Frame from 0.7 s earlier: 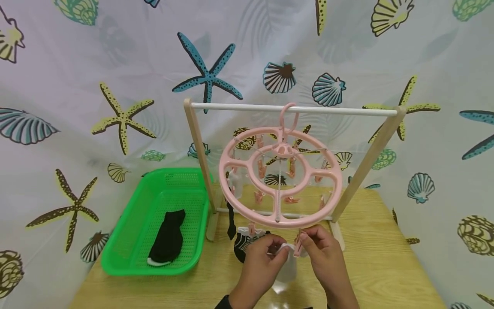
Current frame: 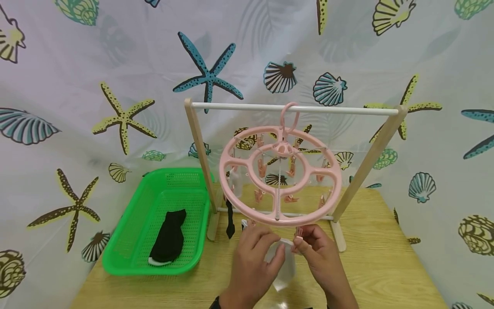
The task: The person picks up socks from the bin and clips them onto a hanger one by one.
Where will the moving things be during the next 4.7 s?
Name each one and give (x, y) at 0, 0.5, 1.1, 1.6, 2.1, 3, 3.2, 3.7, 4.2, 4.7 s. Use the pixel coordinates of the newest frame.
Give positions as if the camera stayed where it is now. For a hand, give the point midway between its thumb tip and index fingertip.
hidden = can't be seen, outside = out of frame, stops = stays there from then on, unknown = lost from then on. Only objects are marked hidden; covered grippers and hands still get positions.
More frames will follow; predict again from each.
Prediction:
white sock: (285, 266) (281, 270) (280, 265) (252, 240) stops
left hand: (283, 237) (285, 218) (276, 215) (271, 214) (266, 214) (258, 212) (257, 211) (253, 205) (220, 202) (180, 204)
right hand: (294, 231) (289, 232) (283, 226) (325, 219) (319, 205) (302, 226) (301, 228) (302, 228) (299, 230) (298, 231)

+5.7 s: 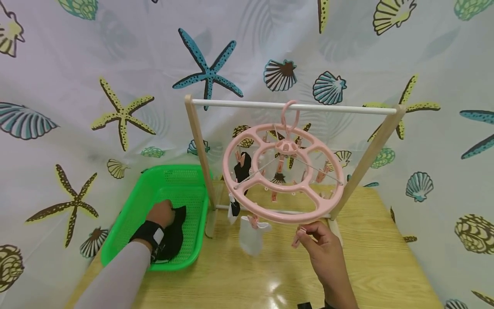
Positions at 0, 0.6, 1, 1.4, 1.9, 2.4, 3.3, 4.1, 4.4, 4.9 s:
plain black sock: (174, 234) (186, 220) (204, 230) (234, 250) (274, 258) (282, 260) (283, 263) (281, 272) (278, 265) (273, 251)
left hand: (178, 207) (189, 203) (206, 216) (236, 234) (275, 245) (284, 245) (282, 237) (280, 215) (278, 215) (273, 214)
right hand: (298, 228) (298, 228) (298, 228) (297, 228) (296, 228) (296, 227) (290, 227) (283, 228) (283, 226) (336, 210)

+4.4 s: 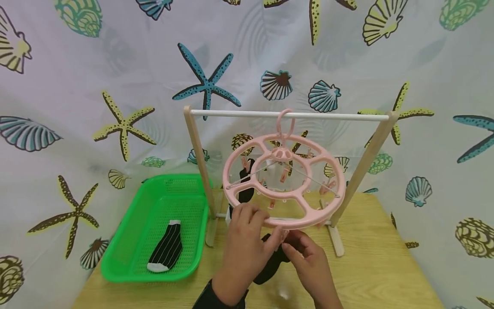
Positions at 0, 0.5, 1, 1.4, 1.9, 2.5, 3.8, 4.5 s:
plain black sock: (270, 264) (264, 250) stops
black striped sock with white cuff and toe: (167, 247) (167, 247) (167, 247) (167, 247) (167, 247) (167, 247) (172, 249) (185, 229)
left hand: (276, 220) (272, 219) (265, 217) (261, 215) (256, 215) (248, 208) (181, 223) (195, 213)
right hand: (282, 232) (334, 215) (314, 214) (309, 223) (306, 232) (302, 231) stops

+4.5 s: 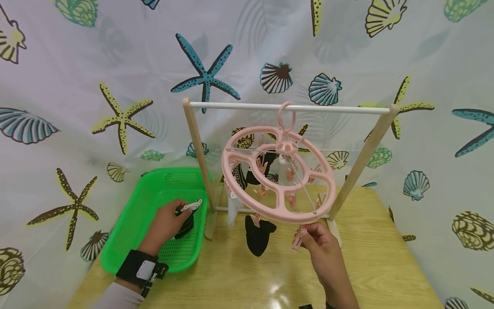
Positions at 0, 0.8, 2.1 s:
black striped sock with white cuff and toe: (185, 222) (250, 258) (282, 259)
left hand: (194, 206) (254, 243) (288, 244)

